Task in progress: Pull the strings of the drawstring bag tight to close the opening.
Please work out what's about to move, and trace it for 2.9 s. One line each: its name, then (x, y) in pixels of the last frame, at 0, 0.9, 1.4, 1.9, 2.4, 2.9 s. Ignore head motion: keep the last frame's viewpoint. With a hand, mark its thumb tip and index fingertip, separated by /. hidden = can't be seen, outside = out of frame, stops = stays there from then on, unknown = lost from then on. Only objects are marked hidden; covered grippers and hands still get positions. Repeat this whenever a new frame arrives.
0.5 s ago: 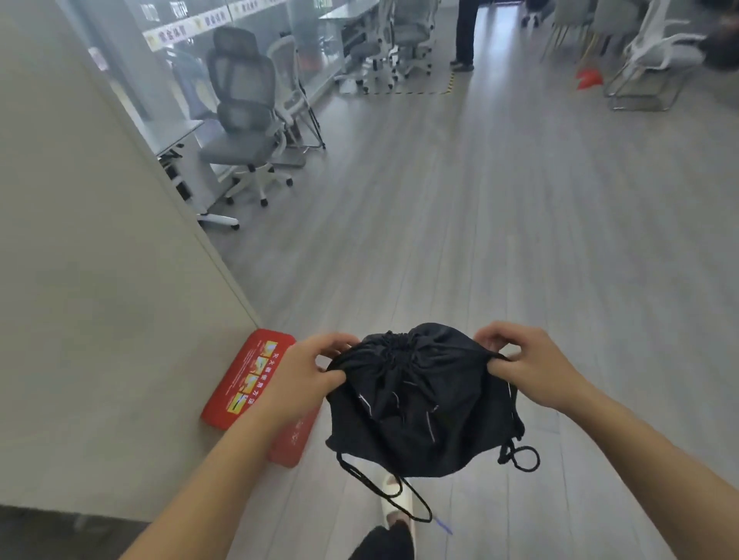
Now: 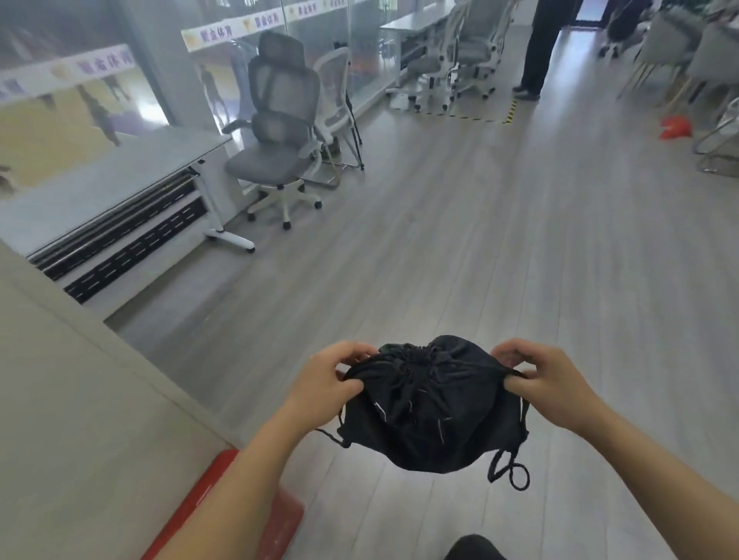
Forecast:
black drawstring bag: (432, 404) (274, 162) (207, 109) (123, 68) (98, 121) (104, 132)
left hand: (353, 387)/(379, 358) (236, 169)/(239, 154) (167, 109)/(169, 93) (75, 59)/(77, 44) (61, 114)/(63, 110) (74, 126)/(62, 122)
right hand: (511, 388)/(488, 370) (295, 145)/(283, 138) (220, 95)/(210, 88) (128, 52)/(121, 41) (111, 106)/(102, 103) (114, 115)/(109, 110)

